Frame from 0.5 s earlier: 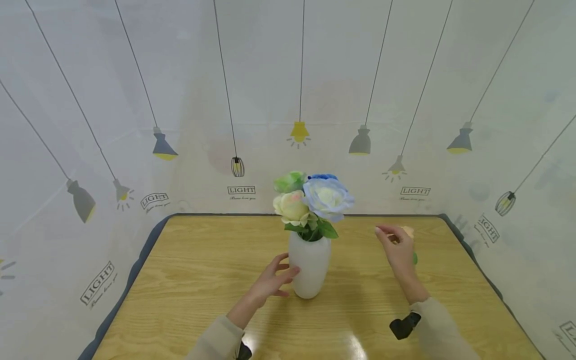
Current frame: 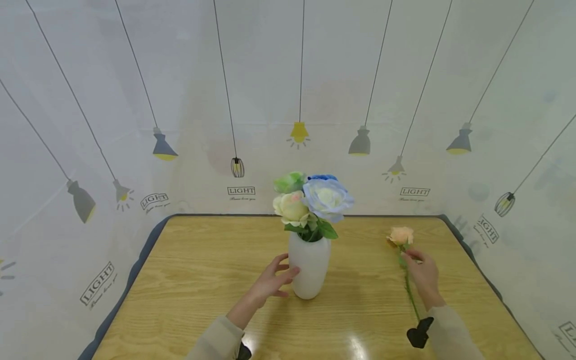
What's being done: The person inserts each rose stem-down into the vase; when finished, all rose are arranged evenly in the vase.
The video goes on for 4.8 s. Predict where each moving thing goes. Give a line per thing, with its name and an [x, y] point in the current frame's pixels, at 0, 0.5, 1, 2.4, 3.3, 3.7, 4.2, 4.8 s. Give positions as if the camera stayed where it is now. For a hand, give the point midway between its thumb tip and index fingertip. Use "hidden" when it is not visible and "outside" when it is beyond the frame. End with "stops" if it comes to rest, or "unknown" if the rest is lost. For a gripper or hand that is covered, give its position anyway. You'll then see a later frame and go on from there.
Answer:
peach rose with green stem: [403, 253] [403, 253] [406, 255] [388, 253] [375, 206] [377, 189] [415, 168] [374, 172]
right hand: [399, 248] [413, 270] [406, 277] [392, 277] [369, 241] [361, 225] [361, 198] [332, 212]

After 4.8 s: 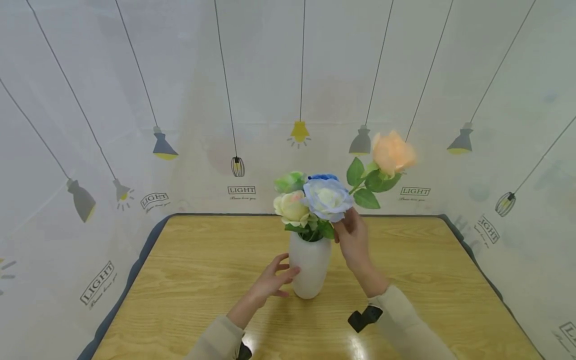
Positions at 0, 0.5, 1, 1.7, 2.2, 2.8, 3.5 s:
peach rose with green stem: [374, 172] [360, 179] [355, 181] [354, 185] [362, 193] [354, 191] hidden
right hand: [332, 212] [326, 218] [324, 224] [321, 231] [336, 217] [335, 220] unknown

